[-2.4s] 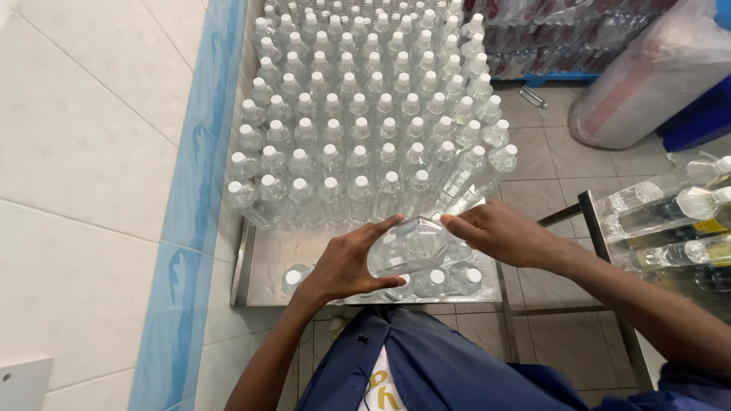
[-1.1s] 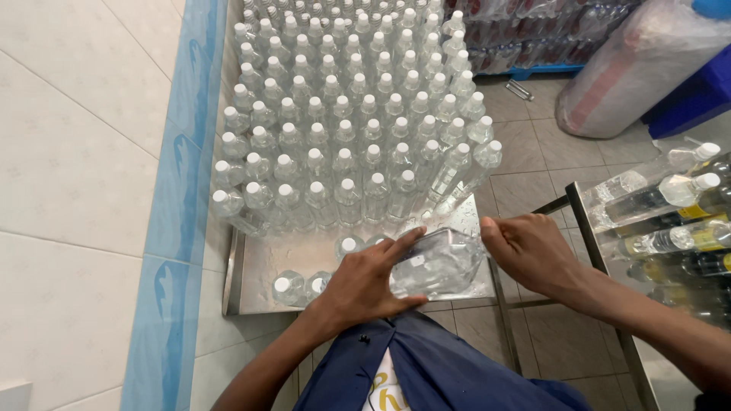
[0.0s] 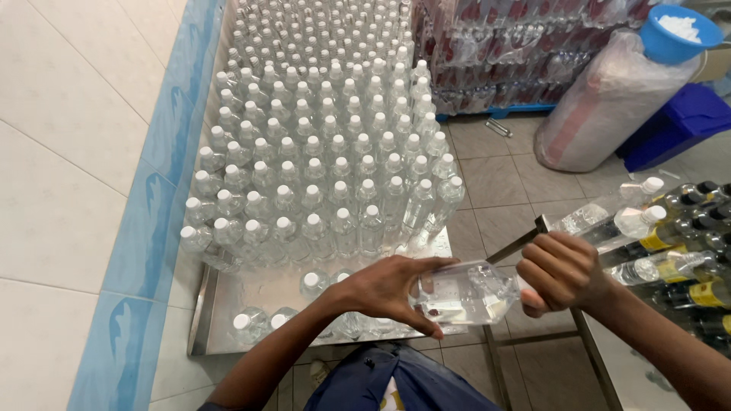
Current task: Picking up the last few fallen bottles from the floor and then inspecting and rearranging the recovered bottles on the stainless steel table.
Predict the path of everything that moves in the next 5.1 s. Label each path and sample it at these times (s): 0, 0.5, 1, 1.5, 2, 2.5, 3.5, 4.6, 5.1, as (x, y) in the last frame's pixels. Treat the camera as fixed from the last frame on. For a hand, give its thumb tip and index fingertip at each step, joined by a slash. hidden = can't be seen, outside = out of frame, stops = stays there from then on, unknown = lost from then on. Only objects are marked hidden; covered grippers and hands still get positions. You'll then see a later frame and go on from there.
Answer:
clear bottle with white cap: (455, 295) (475, 227) (428, 236) (395, 231) stops
clear bottle with white cap: (250, 324) (250, 324) (250, 324) (250, 324) (250, 324) (253, 333) (276, 311) (289, 317) (301, 327)
left hand: (438, 335)/(456, 256) (466, 255)/(473, 195) (316, 248)/(271, 205) (211, 358)/(157, 344) (262, 356)/(222, 322) (291, 339)/(253, 307) (306, 312)/(297, 305) (311, 368)/(308, 300) (315, 370)/(316, 299)
right hand: (513, 294)/(533, 279) (527, 201)/(527, 205) (423, 218)/(430, 215) (393, 216)/(400, 213) (366, 240)/(369, 217) (262, 333)/(247, 315) (396, 237)/(393, 237) (347, 293)/(361, 274) (360, 315)/(371, 283)

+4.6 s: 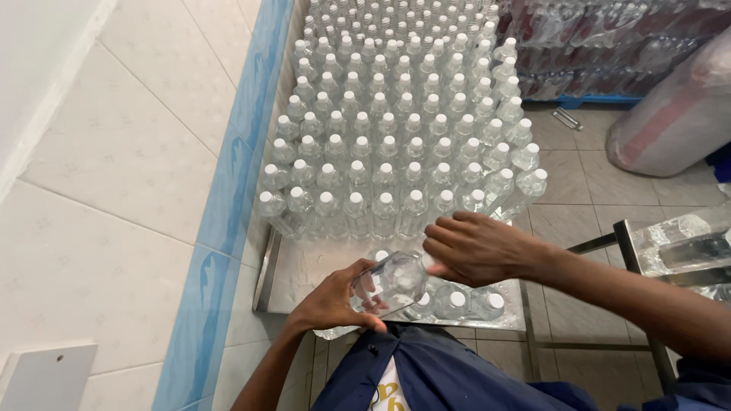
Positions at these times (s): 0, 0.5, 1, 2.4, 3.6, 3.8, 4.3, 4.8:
clear bottle with white cap: (469, 207) (469, 207) (469, 207) (469, 207) (469, 207) (469, 207) (464, 222) (463, 222)
clear bottle with white cap: (379, 290) (391, 301) (424, 314) (618, 223) (499, 224) (491, 229) stops
left hand: (390, 341)/(385, 276) (395, 344)/(394, 276) (422, 351)/(426, 290) (569, 256)/(571, 199) (336, 291)/(306, 266) (334, 293)/(305, 268) (339, 302)/(317, 275) (350, 293)/(333, 264)
right hand: (429, 274)/(441, 257) (441, 298)/(451, 268) (481, 311)/(490, 279) (667, 219)/(661, 211) (494, 216)/(501, 203) (489, 238)/(500, 197) (466, 212)/(463, 196) (468, 212)/(465, 200)

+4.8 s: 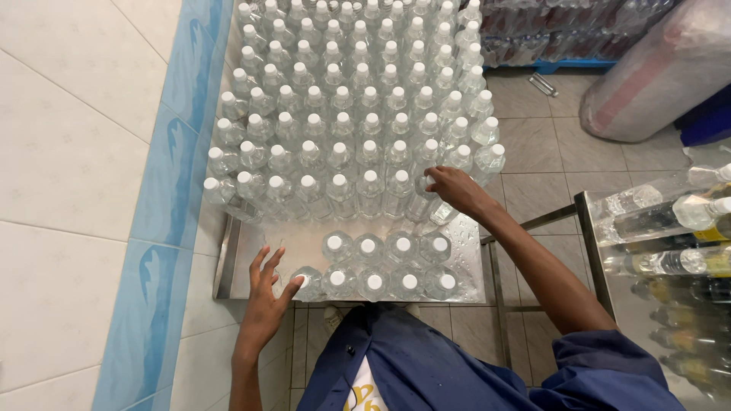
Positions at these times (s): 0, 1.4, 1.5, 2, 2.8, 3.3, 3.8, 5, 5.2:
clear bottle with white cap: (306, 284) (306, 284) (306, 284) (306, 284) (306, 284) (306, 284) (306, 284) (286, 280) (262, 281)
left hand: (299, 279)/(284, 249) (290, 308)/(265, 273) (291, 312)/(261, 275) (293, 288)/(269, 256) (294, 281)/(270, 254) (280, 305)/(252, 282) (275, 310)/(247, 292) (314, 285)/(289, 271) (287, 269)/(281, 271)
right hand: (427, 188)/(425, 175) (441, 214)/(440, 183) (455, 208)/(456, 183) (433, 213)/(462, 194) (435, 220)/(455, 203) (516, 152)/(483, 138) (513, 150)/(481, 142) (334, 257)/(331, 246) (363, 251)/(360, 240)

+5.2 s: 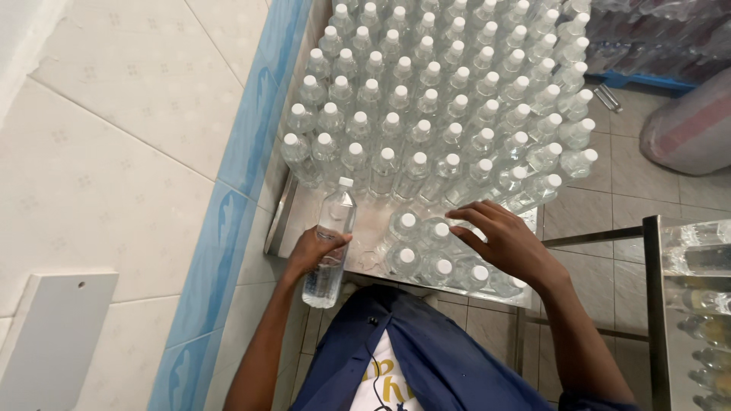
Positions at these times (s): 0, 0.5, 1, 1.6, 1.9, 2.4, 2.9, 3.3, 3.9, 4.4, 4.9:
clear bottle with white cap: (330, 245) (341, 238) (363, 221) (407, 231) (424, 237) (453, 254) (503, 268) (554, 294) (681, 279) (656, 289) (592, 246)
left hand: (351, 238)/(341, 239) (366, 234)/(351, 234) (384, 238)/(359, 215) (408, 267)/(401, 212) (418, 271)/(418, 215) (446, 295)/(446, 245) (496, 311)/(488, 257) (556, 329)/(550, 304) (671, 316)/(675, 256) (644, 322)/(648, 265) (614, 284)/(611, 203)
right hand: (451, 233)/(446, 221) (469, 237)/(469, 230) (462, 225)/(458, 208) (451, 228)/(478, 233) (473, 249)/(480, 214) (513, 247)/(526, 276) (570, 253)/(577, 294) (679, 305)/(661, 301) outside outside/(708, 287) (608, 233)/(610, 226)

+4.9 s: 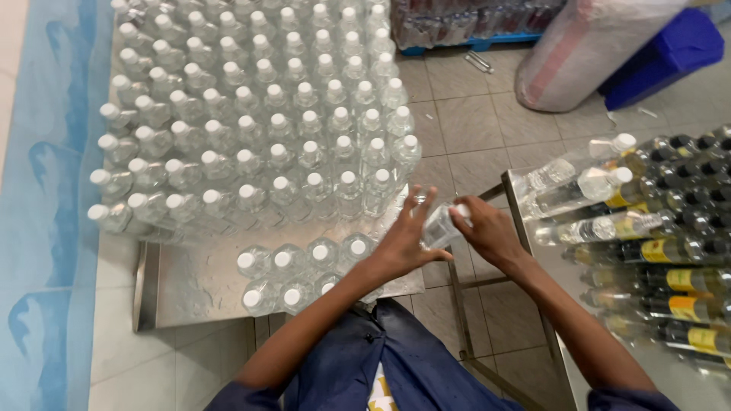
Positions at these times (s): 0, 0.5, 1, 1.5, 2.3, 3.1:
clear bottle with white cap: (437, 229) (405, 198) stops
clear bottle with white cap: (252, 261) (252, 261) (252, 261) (252, 261) (252, 261) (185, 304)
left hand: (449, 265)/(431, 189) (228, 317)/(189, 296) (243, 301)/(211, 280) (232, 301)/(229, 282) (238, 288)/(224, 254) (234, 317)/(219, 260)
right hand: (451, 212)/(454, 203) (410, 178)/(413, 174) (410, 180)/(412, 173) (413, 181)/(428, 157) (265, 264)/(258, 248) (230, 290)/(220, 269)

